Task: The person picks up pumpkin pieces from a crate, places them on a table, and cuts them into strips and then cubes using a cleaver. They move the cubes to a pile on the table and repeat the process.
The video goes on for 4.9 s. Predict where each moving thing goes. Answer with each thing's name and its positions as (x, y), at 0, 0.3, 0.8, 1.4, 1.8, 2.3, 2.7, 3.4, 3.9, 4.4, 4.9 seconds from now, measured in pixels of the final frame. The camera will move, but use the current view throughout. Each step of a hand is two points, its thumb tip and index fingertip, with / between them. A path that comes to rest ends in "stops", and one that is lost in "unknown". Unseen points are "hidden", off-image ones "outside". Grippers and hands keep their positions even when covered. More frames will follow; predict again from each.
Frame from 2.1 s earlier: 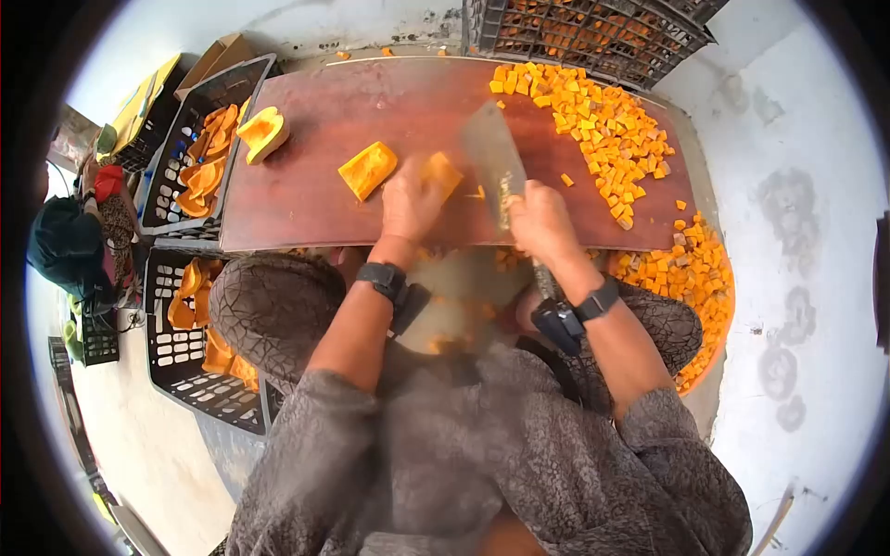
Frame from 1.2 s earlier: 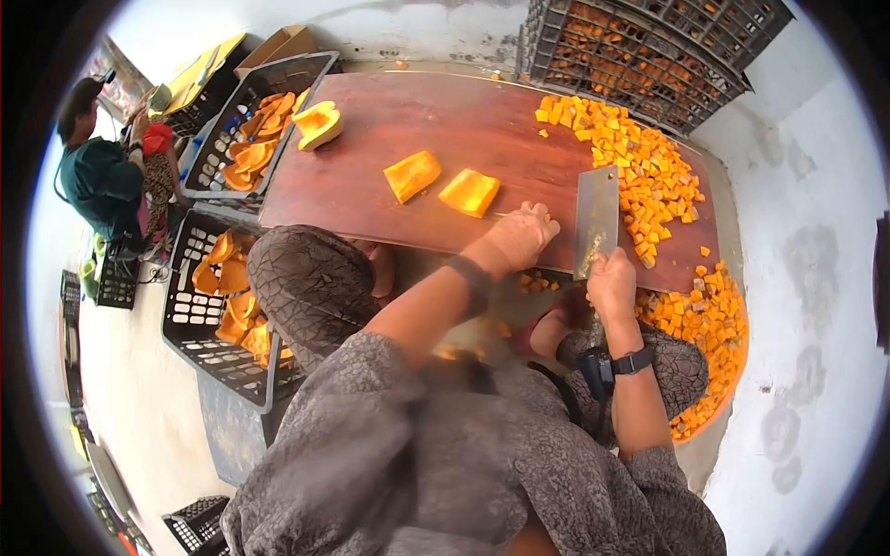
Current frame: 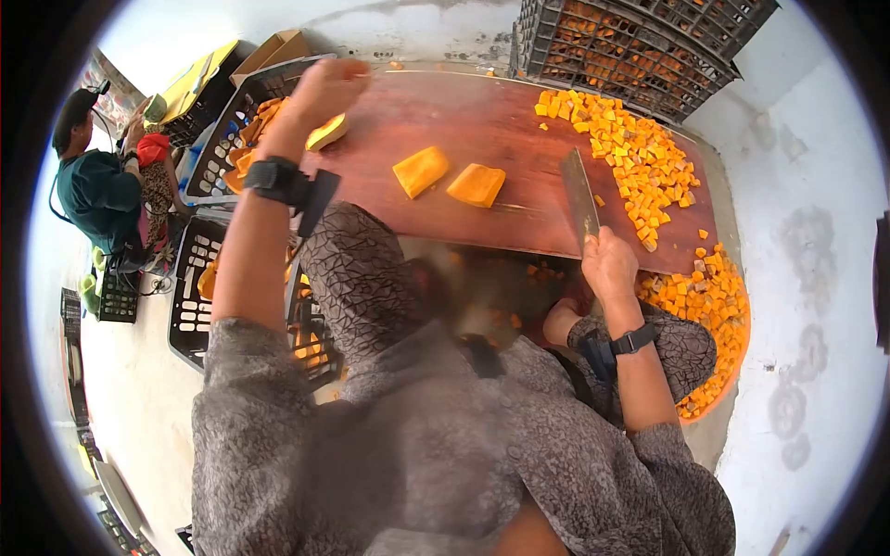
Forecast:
pumpkin slab: (476, 185) (476, 185) (490, 190) (498, 219) (508, 224) (532, 213) (537, 214) (540, 219) (547, 216) stops
left hand: (362, 83)/(365, 71) (461, 154)/(474, 131) (489, 193)/(488, 161) (495, 214)/(479, 191) (500, 212)/(487, 201) (521, 212)/(508, 203) (536, 229)/(521, 197) (535, 224)/(513, 206) (547, 222)/(530, 195) (552, 243)/(539, 203) (557, 237)/(538, 199)

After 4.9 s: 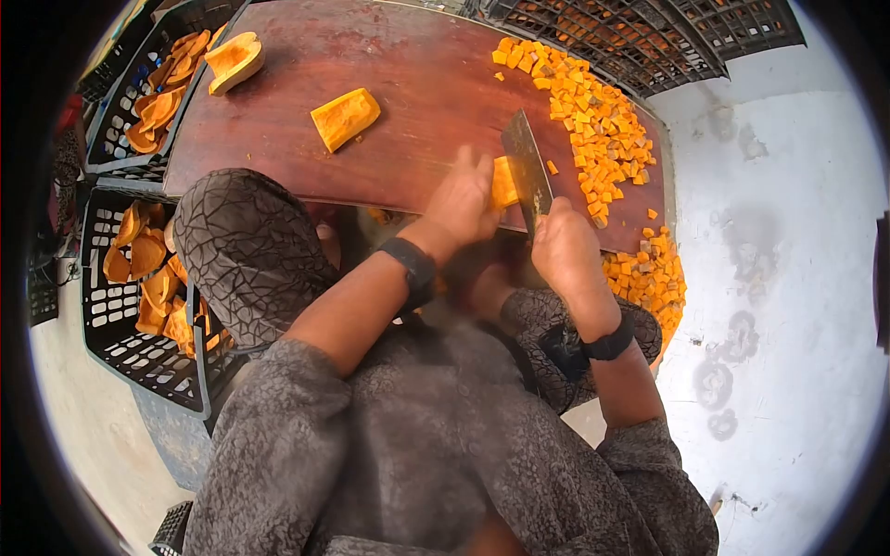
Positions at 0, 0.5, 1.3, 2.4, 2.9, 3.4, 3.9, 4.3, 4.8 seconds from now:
steel cleaver: (527, 170) (529, 164) (523, 155) (526, 163) (526, 142) (527, 128) (559, 147) (534, 168) (530, 167)
right hand: (541, 220)/(551, 221) (545, 209)/(555, 210) (541, 203)/(548, 202) (537, 218)/(546, 216) (534, 196)/(543, 189) (528, 185)/(536, 181) (569, 193)/(579, 192) (551, 213)/(554, 213) (546, 213)/(555, 217)

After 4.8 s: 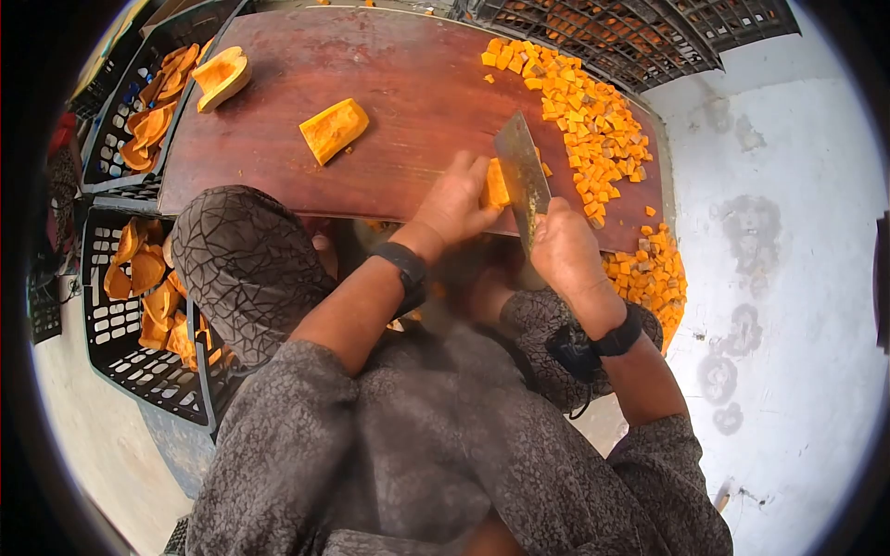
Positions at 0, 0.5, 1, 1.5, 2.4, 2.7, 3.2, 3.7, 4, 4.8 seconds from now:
steel cleaver: (521, 172) (518, 164) (515, 161) (515, 159) (525, 142) (532, 158) (520, 169) (516, 168) (515, 163) (498, 129)
right hand: (539, 218)/(548, 222) (535, 204)/(544, 204) (532, 210)/(539, 207) (531, 209)/(536, 204) (535, 182)/(542, 182) (548, 202)/(556, 208) (540, 216)/(545, 217) (540, 214)/(542, 210) (535, 209)/(539, 207) (509, 189)/(518, 184)

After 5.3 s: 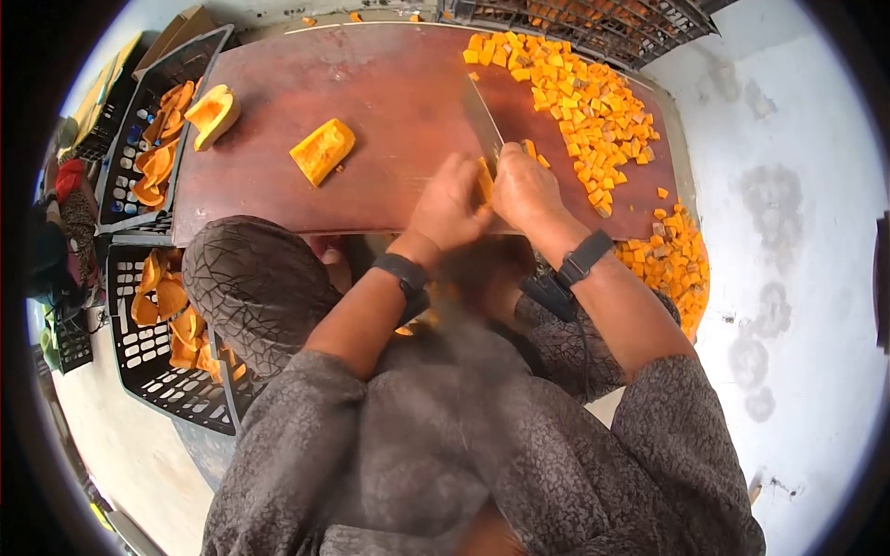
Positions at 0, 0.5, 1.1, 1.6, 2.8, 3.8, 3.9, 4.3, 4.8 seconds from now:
steel cleaver: (483, 120) (527, 144) (509, 173) (507, 179) (491, 148) (492, 136) (491, 133) (494, 120) (576, 143)
pumpkin slab: (484, 179) (488, 182) (485, 184) (485, 190) (493, 191) hidden hidden hidden (514, 171)
right hand: (501, 172)/(508, 166) (549, 180)/(559, 181) (533, 214)/(543, 216) (535, 227)/(544, 225) (506, 203)/(515, 199) (507, 190)/(515, 182) (504, 183)/(511, 179) (497, 176)/(507, 168) (578, 192)/(586, 195)

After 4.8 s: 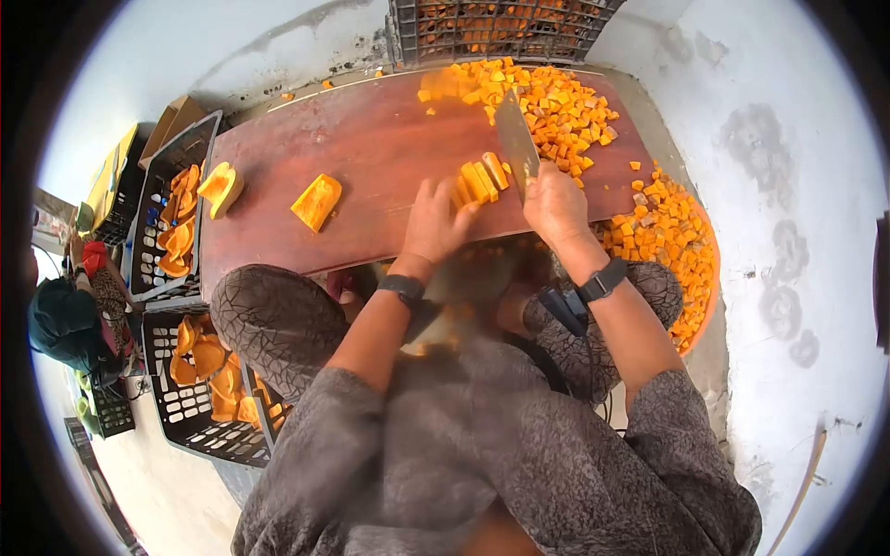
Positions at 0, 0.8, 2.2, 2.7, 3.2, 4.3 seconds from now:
steel cleaver: (516, 138) (490, 177) (516, 174) (514, 176) (514, 177) (498, 187)
pumpkin slab: (477, 181) (464, 175) (391, 165) stops
left hand: (471, 206)/(454, 178) (458, 198)/(461, 162) (457, 190)/(475, 167) (465, 203)/(476, 186) (461, 194)/(478, 179) (465, 209)/(464, 203)
right hand: (530, 179)/(541, 181) (494, 228)/(501, 230) (531, 227)/(540, 193) (519, 231)/(532, 228) (520, 228)/(533, 231) (522, 226)/(531, 222)

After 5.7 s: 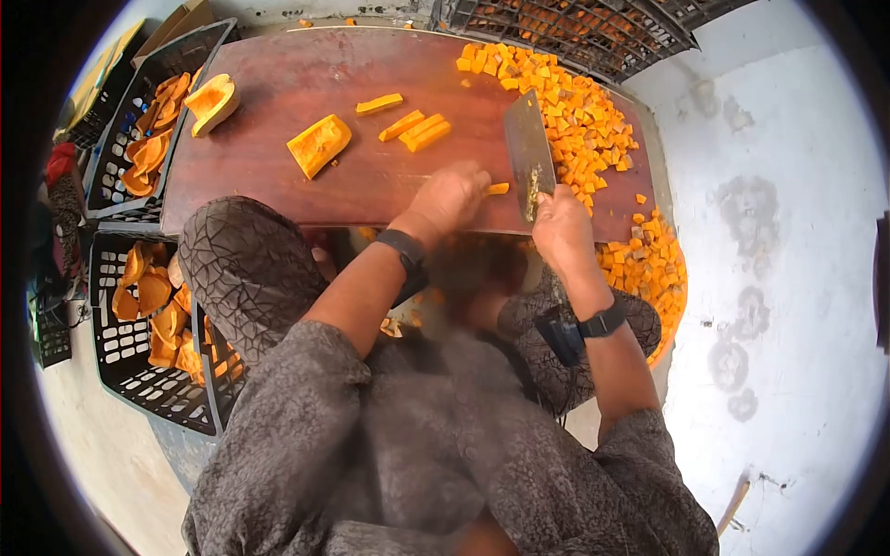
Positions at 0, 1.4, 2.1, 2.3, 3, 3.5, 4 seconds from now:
steel cleaver: (530, 153) (503, 173) (509, 162) (492, 179) (485, 202) (483, 210) (540, 170)
pumpkin strip: (496, 189) (485, 184) (457, 158) (450, 173) (439, 173) stops
pumpkin strip: (430, 136) (430, 136) (430, 136) (430, 136) (441, 140) (439, 141) (496, 189)
left hand: (480, 195)/(478, 191) (478, 195)/(480, 189) (456, 165)/(458, 156) (450, 170)/(447, 167) (426, 155)/(421, 147) (428, 158)/(426, 148) (476, 197)/(480, 186)
right hand: (539, 197)/(548, 201) (518, 217)/(528, 223) (526, 208)/(532, 214) (512, 219)/(522, 225) (510, 247)/(517, 252) (510, 252)/(516, 254) (556, 220)/(561, 225)

